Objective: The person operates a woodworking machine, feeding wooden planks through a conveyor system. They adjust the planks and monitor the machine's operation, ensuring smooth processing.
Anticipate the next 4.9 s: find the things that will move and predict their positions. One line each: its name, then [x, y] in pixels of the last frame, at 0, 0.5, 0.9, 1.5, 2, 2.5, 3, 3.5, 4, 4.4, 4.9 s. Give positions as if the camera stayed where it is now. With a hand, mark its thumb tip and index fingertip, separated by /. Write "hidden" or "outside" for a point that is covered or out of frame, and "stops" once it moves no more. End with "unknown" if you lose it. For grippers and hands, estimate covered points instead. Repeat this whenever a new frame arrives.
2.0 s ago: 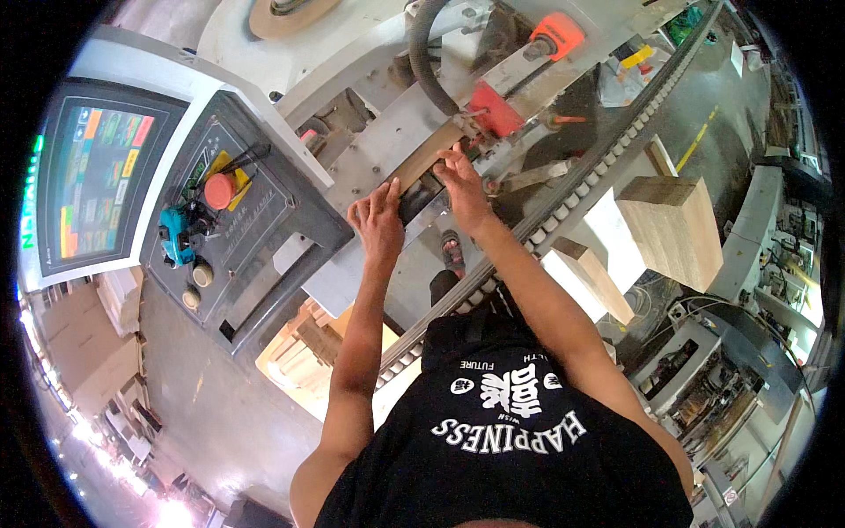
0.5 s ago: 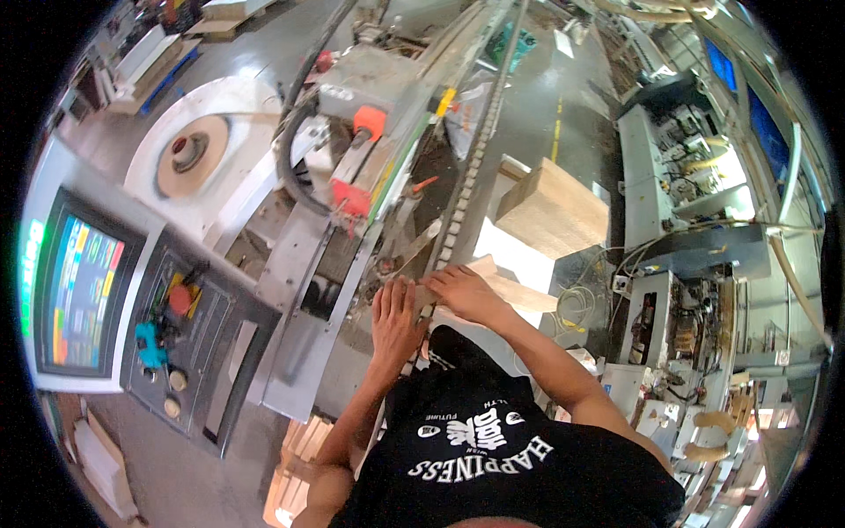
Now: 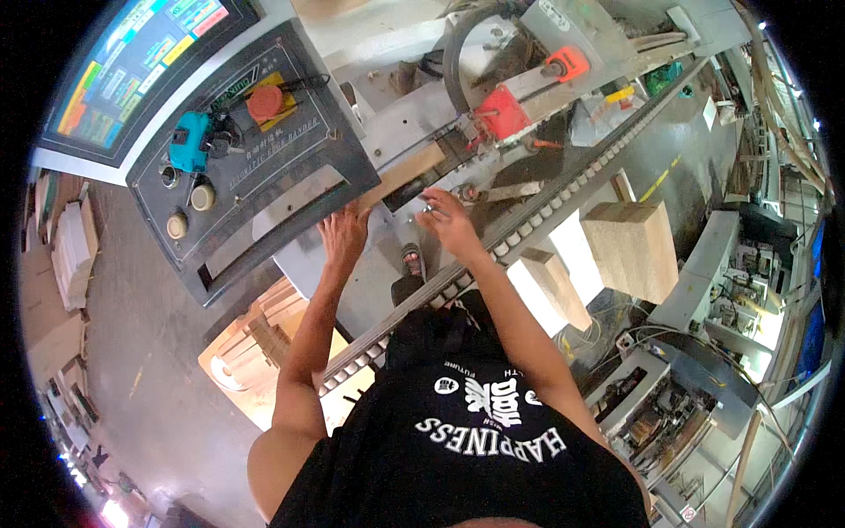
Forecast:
narrow wooden plank: [400, 176] [378, 172] [400, 161] [457, 134] hidden hidden hidden hidden hidden hidden hidden
narrow wooden plank: [568, 292] [568, 292] [568, 292] [568, 292] [556, 287] [527, 257] [392, 182] [387, 172] [412, 156] [442, 137] hidden
left hand: [368, 212]/[355, 191] [339, 227]/[338, 212] [350, 211]/[354, 195] [427, 154]/[429, 137] [412, 197]/[408, 194] [505, 269]/[516, 239] [379, 209]/[360, 187] [333, 231]/[332, 221] [361, 202]/[373, 177] [405, 171]/[413, 149] [396, 166]/[391, 156]
right hand: [416, 219]/[425, 190] [405, 180]/[396, 166] [430, 162]/[419, 151] [466, 229]/[470, 213] [554, 303]/[568, 282] [524, 271]/[526, 250] [419, 217]/[416, 201] [383, 202]/[381, 185] [420, 167]/[416, 158] [423, 167]/[419, 154] [531, 274]/[556, 247]

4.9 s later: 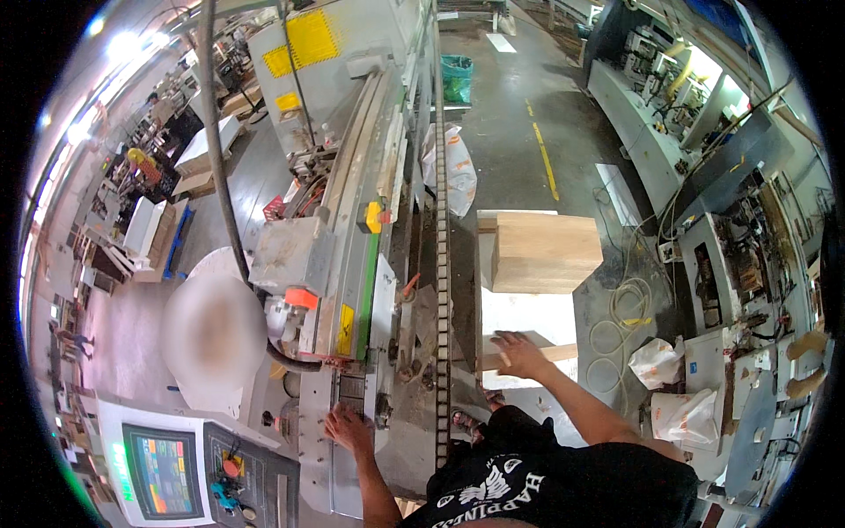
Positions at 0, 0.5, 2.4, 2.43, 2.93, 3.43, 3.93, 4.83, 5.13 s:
narrow wooden plank: [535, 355] [527, 351] [340, 416] [340, 415] [341, 378] hidden hidden hidden hidden
narrow wooden plank: hidden hidden [516, 360] [516, 360] [516, 360] [516, 360] [489, 350] [349, 438] [346, 437]
left hand: [349, 409]/[341, 406] [402, 421]/[392, 414] [356, 455]/[347, 447] [356, 452]/[346, 443] [353, 397]/[340, 388] [376, 422]/[369, 420] [439, 403]/[421, 390] [360, 439]/[341, 444] [358, 446]/[342, 450]
right hand: [497, 375]/[493, 338] [528, 368]/[518, 344] [349, 419]/[343, 408] [350, 415]/[343, 404] [388, 414]/[377, 389] [529, 373]/[517, 334] [510, 358]/[495, 337] [362, 407]/[365, 407] [347, 420]/[350, 418]

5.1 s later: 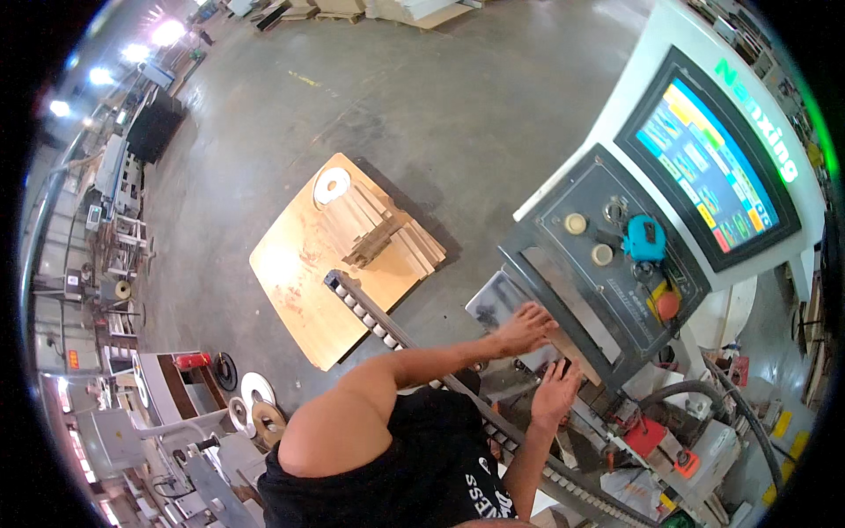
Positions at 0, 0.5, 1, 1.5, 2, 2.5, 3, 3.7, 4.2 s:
narrow wooden plank: [565, 346] [581, 355] [600, 374] [614, 379] hidden hidden hidden hidden hidden
narrow wooden plank: hidden [519, 511] [519, 511] [519, 511] [502, 501] [563, 440] [590, 364] [601, 372] [612, 389]
left hand: [546, 340]/[554, 322] [533, 322]/[543, 314] [573, 360]/[588, 353] [587, 378]/[591, 365] [525, 428]/[546, 418] [528, 407]/[549, 400] [538, 332]/[539, 316] [532, 329]/[548, 330] [574, 360]/[594, 357]
right hand: [582, 373]/[576, 358] [580, 381]/[580, 361] [600, 395]/[603, 383] [511, 489]/[537, 492] [476, 500]/[497, 501] [547, 456]/[575, 450] [549, 368]/[563, 357] [575, 376]/[587, 364] [575, 395]/[586, 389]

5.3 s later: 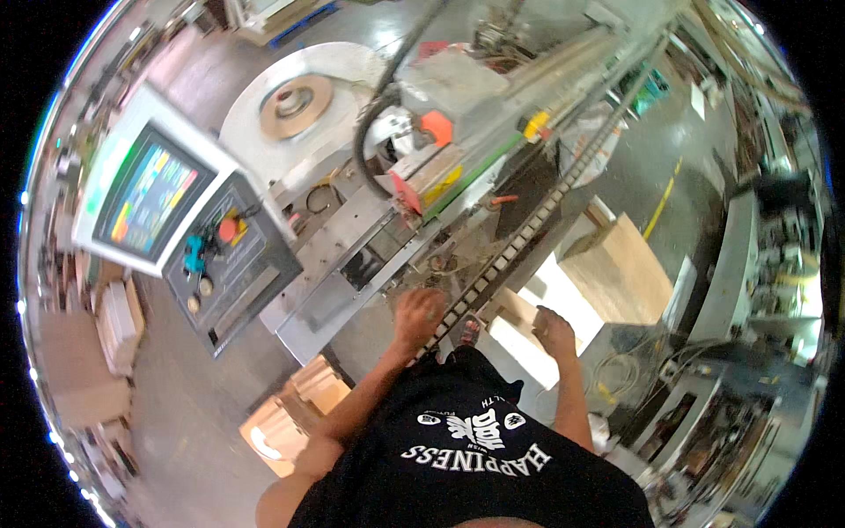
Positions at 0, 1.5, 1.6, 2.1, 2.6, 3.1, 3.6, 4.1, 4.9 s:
narrow wooden plank: [526, 313] [358, 260] [358, 258] [385, 234] [394, 220] hidden hidden hidden hidden
narrow wooden plank: hidden [508, 323] [508, 323] [508, 323] [519, 326] [528, 327] [450, 301] [341, 267] [343, 254]
left hand: [441, 306]/[441, 296] [334, 307]/[332, 300] [336, 304]/[335, 296] [367, 268]/[369, 246] [385, 240]/[380, 227] [393, 310]/[389, 301] [455, 312]/[455, 283] [356, 288]/[341, 277] [333, 309]/[337, 299]
right hand: [533, 332]/[539, 309] [363, 272]/[361, 260] [367, 268]/[365, 257] [387, 253]/[386, 244] [484, 308]/[497, 282] [528, 346]/[538, 322] [469, 305]/[469, 282] [386, 291]/[386, 277] [356, 272]/[360, 258]

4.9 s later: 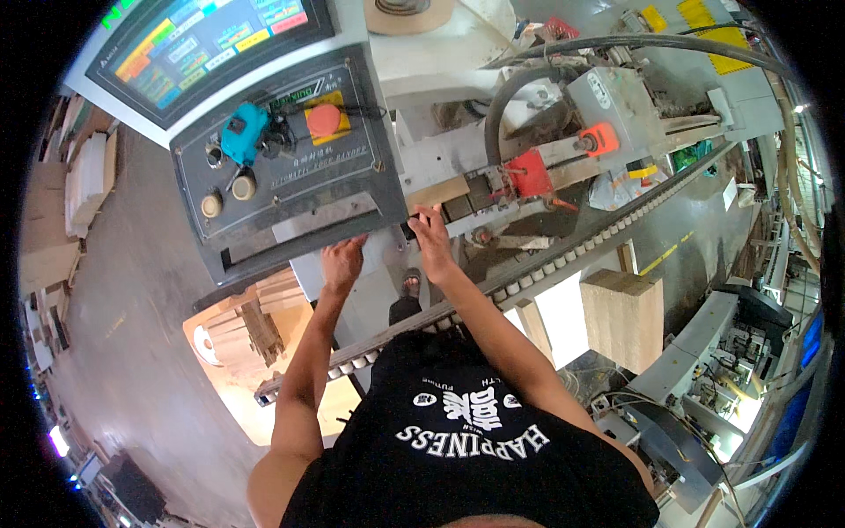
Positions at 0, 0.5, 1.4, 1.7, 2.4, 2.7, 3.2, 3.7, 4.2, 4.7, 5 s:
narrow wooden plank: [420, 199] [457, 194] hidden hidden hidden hidden hidden hidden hidden hidden hidden
narrow wooden plank: [537, 335] [537, 335] [532, 332] [547, 324] [459, 260] [393, 229] [384, 216] [433, 195] [470, 185] hidden hidden
left hand: [357, 243]/[366, 234] [398, 220]/[419, 200] [432, 250]/[430, 245] [481, 272]/[482, 264] [420, 274]/[420, 250] [382, 245]/[374, 222] [344, 250]/[350, 235] [382, 228]/[389, 212] [452, 198]/[442, 183] [416, 239]/[410, 231] [415, 266]/[409, 255]
right hand: [413, 220]/[416, 203] [450, 211]/[457, 192] [513, 331]/[535, 317] [531, 327]/[550, 320] [491, 283]/[503, 257] [440, 255]/[447, 239] [403, 234]/[417, 215] [446, 203]/[452, 194] [494, 273]/[505, 262] [520, 351]/[542, 327] [532, 345]/[539, 331]

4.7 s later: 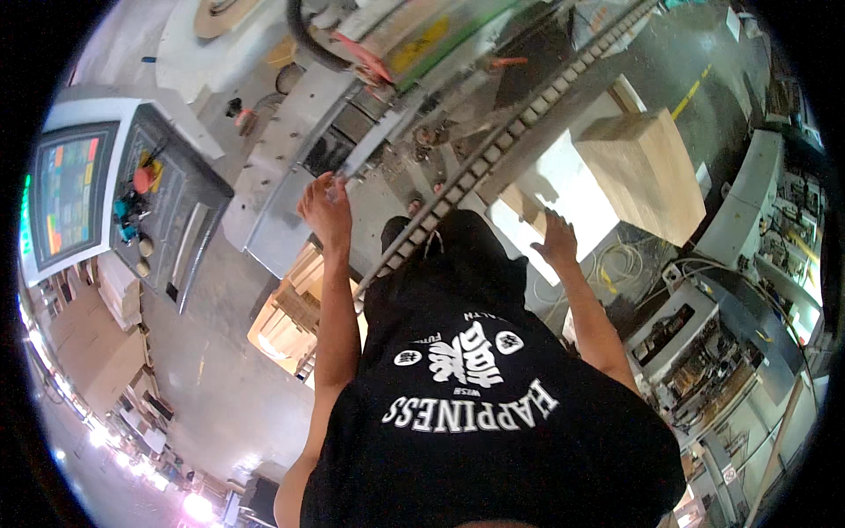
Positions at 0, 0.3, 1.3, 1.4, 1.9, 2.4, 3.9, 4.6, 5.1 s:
narrow wooden plank: [532, 214] [536, 214] [330, 169] [327, 156] [311, 145] [334, 118] hidden hidden hidden
narrow wooden plank: hidden hidden [531, 218] [531, 218] [531, 218] [531, 218] [443, 176] [307, 155] [312, 150]
left hand: [341, 180]/[331, 175] [350, 206]/[340, 199] [328, 204]/[309, 190] [322, 193]/[301, 183] [300, 201]/[289, 184] [319, 168]/[313, 147] [431, 196]/[424, 166] [305, 194]/[293, 183] [296, 214]/[290, 195]
right hand: [534, 244]/[550, 209] [545, 233]/[548, 214] [363, 179]/[361, 152] [354, 175]/[357, 154] [315, 179]/[318, 151] [340, 138]/[343, 115] [463, 191]/[453, 158] [317, 177]/[317, 162] [318, 180]/[312, 162]

